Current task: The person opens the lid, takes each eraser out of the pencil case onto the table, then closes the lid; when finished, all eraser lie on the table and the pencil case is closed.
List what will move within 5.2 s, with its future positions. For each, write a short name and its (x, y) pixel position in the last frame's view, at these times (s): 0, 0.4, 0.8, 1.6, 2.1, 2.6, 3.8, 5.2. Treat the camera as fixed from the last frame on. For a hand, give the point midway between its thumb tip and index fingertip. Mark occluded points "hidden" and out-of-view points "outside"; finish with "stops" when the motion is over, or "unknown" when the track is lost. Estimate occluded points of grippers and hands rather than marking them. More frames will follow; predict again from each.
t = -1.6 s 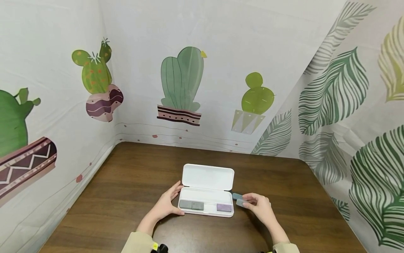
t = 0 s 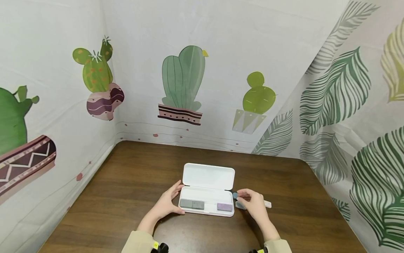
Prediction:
right hand: (238, 197) (218, 196) (196, 200) (186, 207) stops

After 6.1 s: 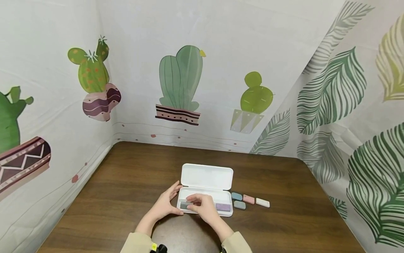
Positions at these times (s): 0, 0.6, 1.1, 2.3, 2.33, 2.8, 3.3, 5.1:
gray eraser: (186, 205) (213, 197) (244, 199) (251, 206) stops
right hand: (187, 204) (215, 196) (245, 198) (254, 204) (254, 204) (254, 204) (252, 201) (196, 208)

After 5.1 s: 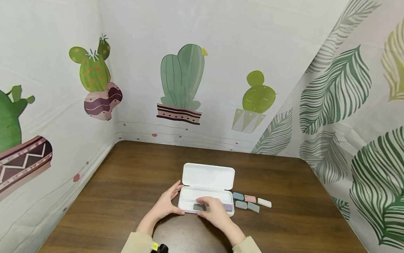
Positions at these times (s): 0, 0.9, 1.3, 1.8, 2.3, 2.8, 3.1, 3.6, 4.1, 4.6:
gray eraser: (199, 207) (199, 206) (199, 206) (200, 207) (200, 207) (200, 206) (213, 199) (249, 198) (267, 210) (267, 212)
right hand: (198, 208) (200, 208) (199, 208) (200, 207) (200, 207) (201, 204) (214, 198) (251, 197) (269, 208) (269, 209)

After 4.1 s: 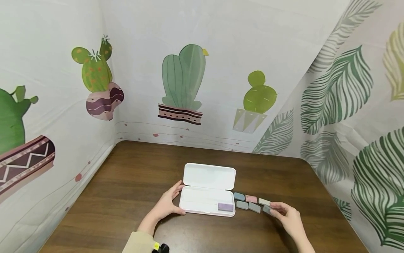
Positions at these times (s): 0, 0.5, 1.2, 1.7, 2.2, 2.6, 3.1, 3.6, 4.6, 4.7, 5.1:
right hand: (270, 208) (270, 209) (270, 207) (253, 202) (234, 204) (227, 209) (226, 211) stops

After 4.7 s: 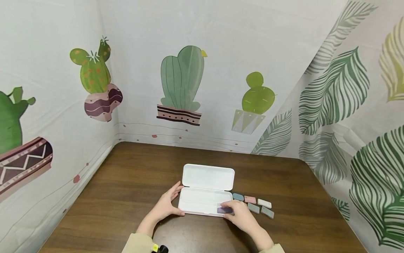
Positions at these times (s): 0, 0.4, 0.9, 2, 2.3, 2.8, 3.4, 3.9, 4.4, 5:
purple eraser: (224, 209) (224, 210) (224, 209) (223, 210) (223, 211) (230, 203) (243, 213) stops
right hand: (223, 212) (223, 212) (224, 213) (225, 211) (225, 211) (232, 203) (244, 212) (242, 213) (243, 211) (241, 198)

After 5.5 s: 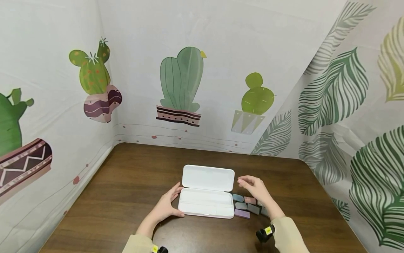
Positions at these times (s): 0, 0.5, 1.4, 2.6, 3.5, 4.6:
white pencil case with hinged lid: (208, 191) (208, 191) (207, 192) (207, 199) (207, 202) (206, 203)
right hand: (239, 181) (237, 174) (233, 173) (236, 190) (235, 209) (232, 211)

